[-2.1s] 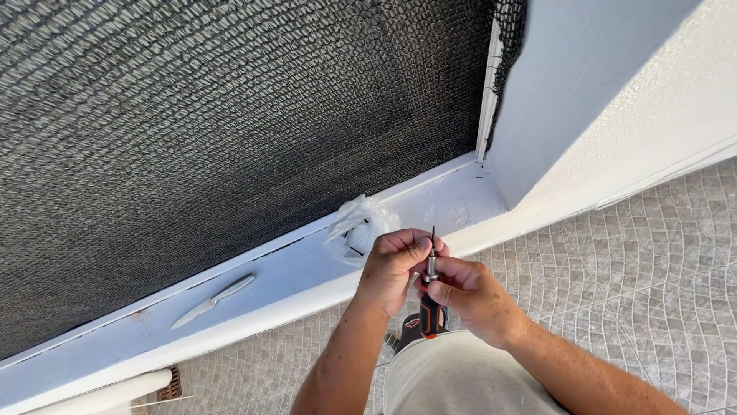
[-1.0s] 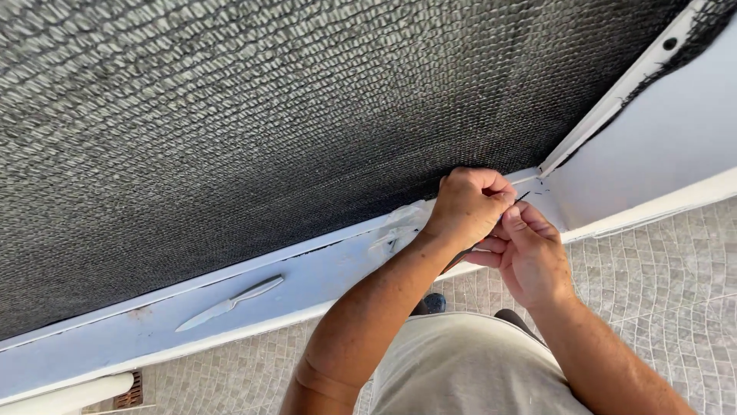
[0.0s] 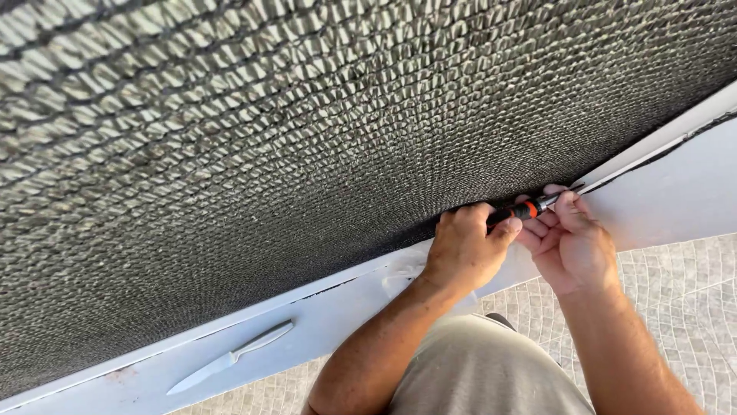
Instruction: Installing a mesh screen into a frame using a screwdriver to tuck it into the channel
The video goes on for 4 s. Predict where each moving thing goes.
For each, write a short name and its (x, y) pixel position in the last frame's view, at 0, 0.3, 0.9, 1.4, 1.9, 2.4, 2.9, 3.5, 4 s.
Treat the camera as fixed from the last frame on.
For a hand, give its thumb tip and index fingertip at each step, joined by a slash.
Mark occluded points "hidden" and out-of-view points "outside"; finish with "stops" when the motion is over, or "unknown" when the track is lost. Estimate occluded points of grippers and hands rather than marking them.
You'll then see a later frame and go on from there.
left hand: (518, 222)/(492, 230) (517, 221)/(493, 231) (527, 212)/(515, 231) (524, 205)/(526, 241) (532, 214)/(511, 230) (535, 227)/(513, 221) (527, 200)/(525, 233) (535, 227)/(511, 224) (534, 222)/(506, 230)
right hand: (566, 193)/(550, 191) (566, 192)/(551, 191) (571, 191)/(553, 190) (566, 193)/(548, 189) (567, 193)/(550, 188) (550, 209)/(537, 218) (552, 205)/(530, 207) (548, 212)/(537, 217) (539, 213)/(530, 212)

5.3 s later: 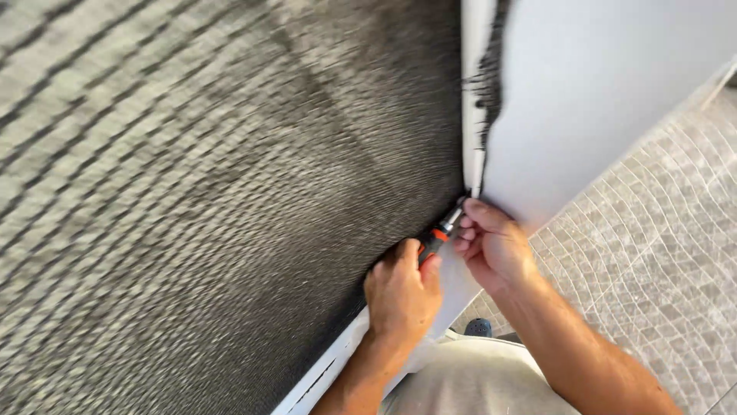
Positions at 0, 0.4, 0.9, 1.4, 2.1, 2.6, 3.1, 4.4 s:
left hand: (436, 260)/(421, 250) (431, 256)/(417, 239) (429, 258)/(412, 237) (431, 258)/(418, 241) (431, 256)/(420, 242) (429, 257)/(418, 241) (441, 261)/(426, 251) (419, 254)/(420, 261)
right hand: (467, 201)/(469, 208) (464, 204)/(465, 204) (477, 219)/(480, 210) (461, 257)/(494, 202) (470, 249)/(483, 215) (470, 249)/(481, 229) (465, 229)/(464, 220) (435, 227)/(452, 249)

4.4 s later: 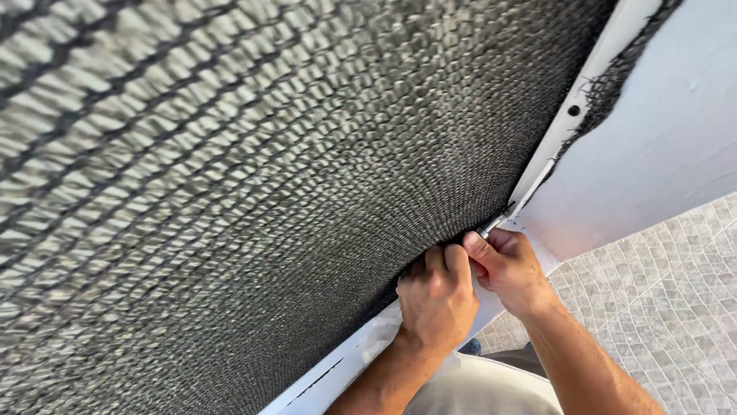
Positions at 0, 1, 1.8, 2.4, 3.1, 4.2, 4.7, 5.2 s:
black and orange screwdriver: (472, 250) (462, 255) (466, 258) (429, 263) hidden hidden hidden hidden
left hand: (453, 262)/(454, 269) (459, 275)/(444, 272) (463, 279)/(450, 276) (521, 212)/(511, 214) (536, 203)/(519, 207) (521, 208)/(516, 214) (518, 212)/(519, 215) (529, 211)/(534, 223)
right hand: (469, 236)/(483, 262) (468, 238)/(476, 264) (469, 248)/(466, 254) (468, 244)/(474, 255) (461, 250)/(462, 246) (476, 258)/(481, 248) (480, 260)/(482, 251) (487, 255)/(490, 254)

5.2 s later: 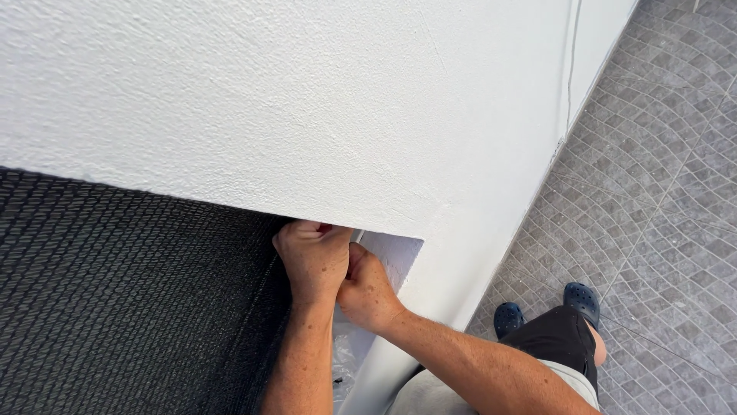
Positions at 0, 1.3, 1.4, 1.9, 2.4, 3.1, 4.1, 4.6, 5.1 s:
left hand: (334, 222)/(342, 231) (340, 217)/(339, 220) (340, 218)/(340, 222) (341, 222)/(341, 220) (341, 227)/(339, 223) (333, 219)/(340, 212) (338, 215)/(339, 218) (346, 223)/(346, 215) (342, 218)/(345, 212)
right hand: (324, 272)/(327, 271) (344, 269)/(353, 215) (343, 266)/(354, 213) (346, 268)/(354, 219) (350, 269)/(354, 224) (352, 272)/(355, 226) (354, 267)/(362, 235) (354, 265)/(364, 230) (356, 261)/(365, 215)

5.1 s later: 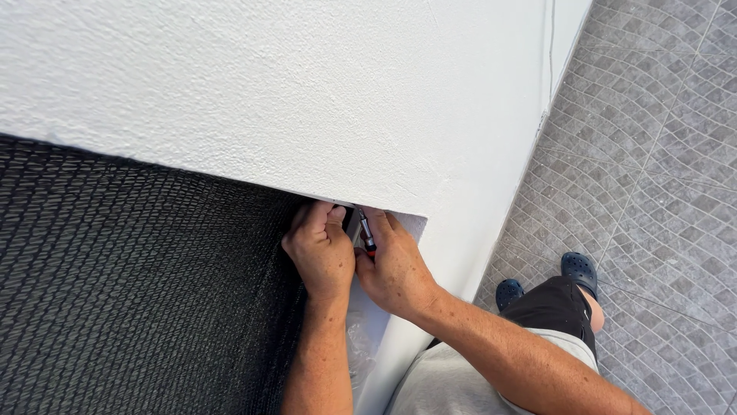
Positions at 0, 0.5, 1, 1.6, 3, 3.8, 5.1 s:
left hand: (338, 205)/(340, 198) (342, 210)/(338, 201) (336, 208)/(338, 203) (336, 202)/(333, 201) (342, 206)/(339, 203) (336, 208)/(337, 203) (334, 203)/(334, 216)
right hand: (357, 246)/(361, 198) (355, 249)/(361, 203) (359, 251)/(363, 213) (356, 251)/(362, 213) (353, 250)/(357, 222) (353, 250)/(356, 212) (350, 250)/(354, 202)

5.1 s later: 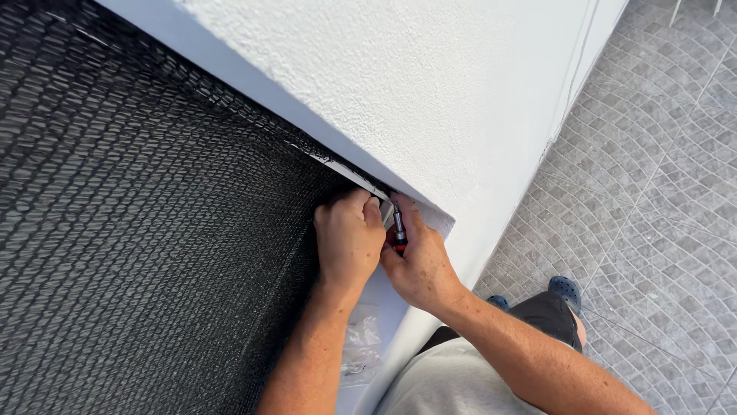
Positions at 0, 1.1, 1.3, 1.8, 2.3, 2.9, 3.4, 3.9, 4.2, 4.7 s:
black and orange screwdriver: (400, 241) (399, 239) (403, 257) (377, 280) (335, 261) (341, 250) (331, 237) (336, 240) (332, 239) (332, 234)
left hand: (372, 196)/(369, 208) (370, 200)/(370, 206) (368, 202)/(367, 208) (367, 212)/(375, 209) (367, 205)/(370, 212) (369, 196)/(369, 217) (319, 234)/(311, 272) (320, 245)/(335, 291) (323, 249)/(326, 252) (331, 253)/(315, 248)
right hand: (383, 244)/(391, 197) (384, 247)/(384, 221) (383, 245)/(382, 218) (360, 256)/(354, 251) (336, 237)/(333, 232) (346, 220)/(335, 219) (348, 210)/(340, 215) (347, 222)/(340, 221) (344, 222)/(338, 216) (348, 210)/(339, 215)

